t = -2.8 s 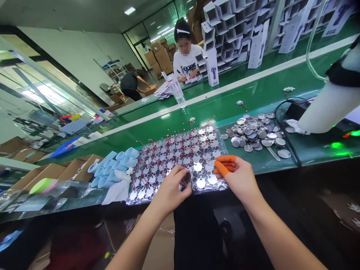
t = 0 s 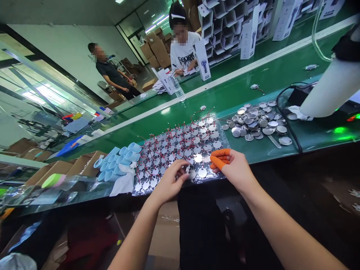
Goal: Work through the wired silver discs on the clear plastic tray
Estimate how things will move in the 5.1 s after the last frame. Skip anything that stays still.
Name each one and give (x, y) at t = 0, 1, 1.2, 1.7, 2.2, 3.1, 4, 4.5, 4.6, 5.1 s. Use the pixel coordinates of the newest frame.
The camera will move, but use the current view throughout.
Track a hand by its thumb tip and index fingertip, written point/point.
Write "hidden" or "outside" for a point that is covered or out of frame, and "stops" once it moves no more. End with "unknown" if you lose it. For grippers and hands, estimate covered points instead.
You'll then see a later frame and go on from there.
round metal cap: hidden (191, 169) (192, 168) (192, 165) (188, 162) (236, 108) hidden hidden hidden hidden
left hand: (188, 175)/(192, 167) (188, 173)/(192, 163) (191, 174)/(194, 163) (189, 173)/(198, 164) (186, 166)/(189, 161) (240, 106)/(236, 104) (193, 176)/(191, 165) (190, 177)/(193, 167) stops
right hand: (209, 158)/(212, 156) (195, 167)/(197, 165) (196, 169)/(197, 165) (203, 170)/(200, 166) (202, 166)/(203, 163) (220, 155)/(219, 152) (206, 163)/(204, 161) (204, 166)/(202, 162) (204, 167)/(201, 163) (205, 172)/(201, 169)

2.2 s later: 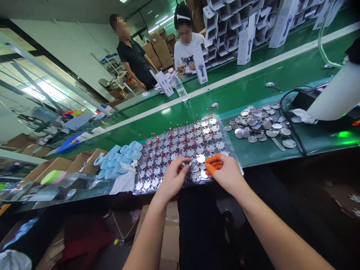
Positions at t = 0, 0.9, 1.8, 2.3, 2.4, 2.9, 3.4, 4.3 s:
round metal cap: (191, 162) (241, 110) hidden hidden hidden hidden hidden hidden
left hand: (189, 166)/(191, 161) (244, 107)/(240, 106) (196, 176)/(194, 165) (193, 177)/(195, 167) stops
right hand: (206, 166)/(206, 163) (224, 155)/(222, 153) (209, 164)/(207, 161) (207, 167)/(205, 163) (207, 168)/(204, 163) (208, 172)/(204, 170) stops

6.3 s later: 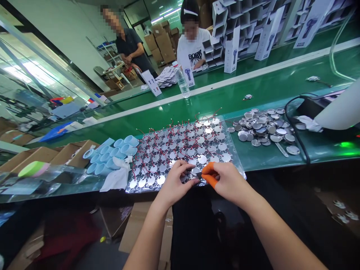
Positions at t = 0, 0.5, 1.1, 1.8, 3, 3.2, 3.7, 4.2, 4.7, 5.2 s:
small metal blade: (200, 174) (202, 169) (197, 164) (197, 164) (199, 162) (206, 154) (205, 164) (205, 166) (207, 167) (202, 167)
left hand: (198, 180)/(196, 168) (199, 180)/(197, 168) (197, 179)/(195, 168) (196, 178)/(195, 167) (190, 185)/(186, 170) (192, 184)/(189, 167) (196, 176)/(196, 167) (196, 175)/(195, 168) (199, 179)/(194, 167) (199, 178)/(194, 169)
right hand: (206, 176)/(203, 177) (206, 169)/(205, 168) (201, 161)/(199, 160) (202, 163)/(200, 162) (205, 161)/(201, 160) (211, 153)/(210, 151) (212, 170)/(208, 167) (211, 167)/(208, 165) (212, 170)/(210, 167) (207, 167)/(207, 164)

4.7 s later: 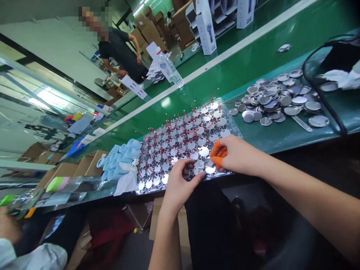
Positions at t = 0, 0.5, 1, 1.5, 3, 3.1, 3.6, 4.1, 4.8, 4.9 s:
white tissue: (127, 182) (127, 182) (132, 173) (167, 162) (189, 161) stops
left hand: (203, 174)/(196, 162) (202, 173)/(196, 163) (135, 172)/(126, 171) (173, 179)/(175, 172) (197, 180)/(202, 164) (197, 181)/(202, 164) (196, 180)/(201, 164) (200, 170)/(200, 160) (198, 170)/(200, 161) (196, 166)/(200, 162)
right hand: (215, 162)/(212, 159) (209, 160)/(208, 156) (210, 160)/(210, 156) (211, 159)/(209, 157) (211, 156)/(208, 154) (211, 157)/(208, 153) (211, 157)/(208, 153) (211, 156)/(209, 154) (210, 158)/(210, 157) (211, 158)/(210, 157)

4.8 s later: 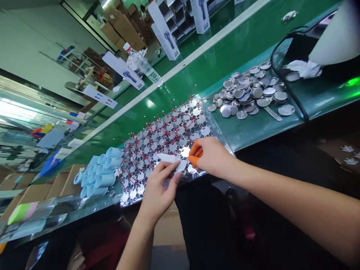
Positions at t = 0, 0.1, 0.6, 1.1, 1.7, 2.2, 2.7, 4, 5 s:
white tissue: (173, 163) (172, 164) (174, 163) (174, 161) (174, 162) (174, 162) (174, 161) (168, 166) (164, 165)
left hand: (180, 173)/(182, 163) (177, 169)/(182, 164) (182, 169)/(180, 165) (179, 169)/(178, 167) (178, 170)/(178, 168) (178, 171)/(178, 169) (179, 170)/(178, 169) (163, 183)/(168, 178) (163, 181)/(160, 167)

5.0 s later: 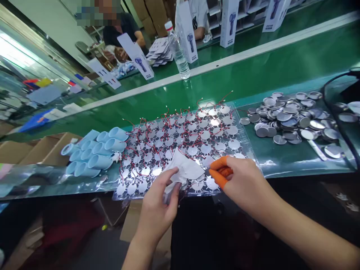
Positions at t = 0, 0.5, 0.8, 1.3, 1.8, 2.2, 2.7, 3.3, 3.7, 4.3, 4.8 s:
white tissue: (182, 170) (170, 166) (170, 164) (173, 169) (175, 174) (179, 169) (185, 165) (187, 165) (187, 164) (185, 165) (179, 166)
left hand: (177, 187)/(178, 170) (168, 175)/(170, 169) (168, 176)/(171, 167) (175, 189)/(176, 169) (185, 196)/(189, 187) (193, 188)/(199, 180) (194, 186)/(201, 178) (194, 185)/(199, 178) (197, 183)/(200, 183) (197, 183)/(199, 183) (157, 177)/(159, 169)
right hand: (215, 173)/(211, 172) (214, 175)/(211, 171) (212, 172)/(211, 170) (206, 170)/(208, 168) (207, 171)/(207, 167) (210, 171)/(209, 169) (211, 171)/(209, 169) (213, 170)/(211, 170) (212, 169)/(210, 168) stops

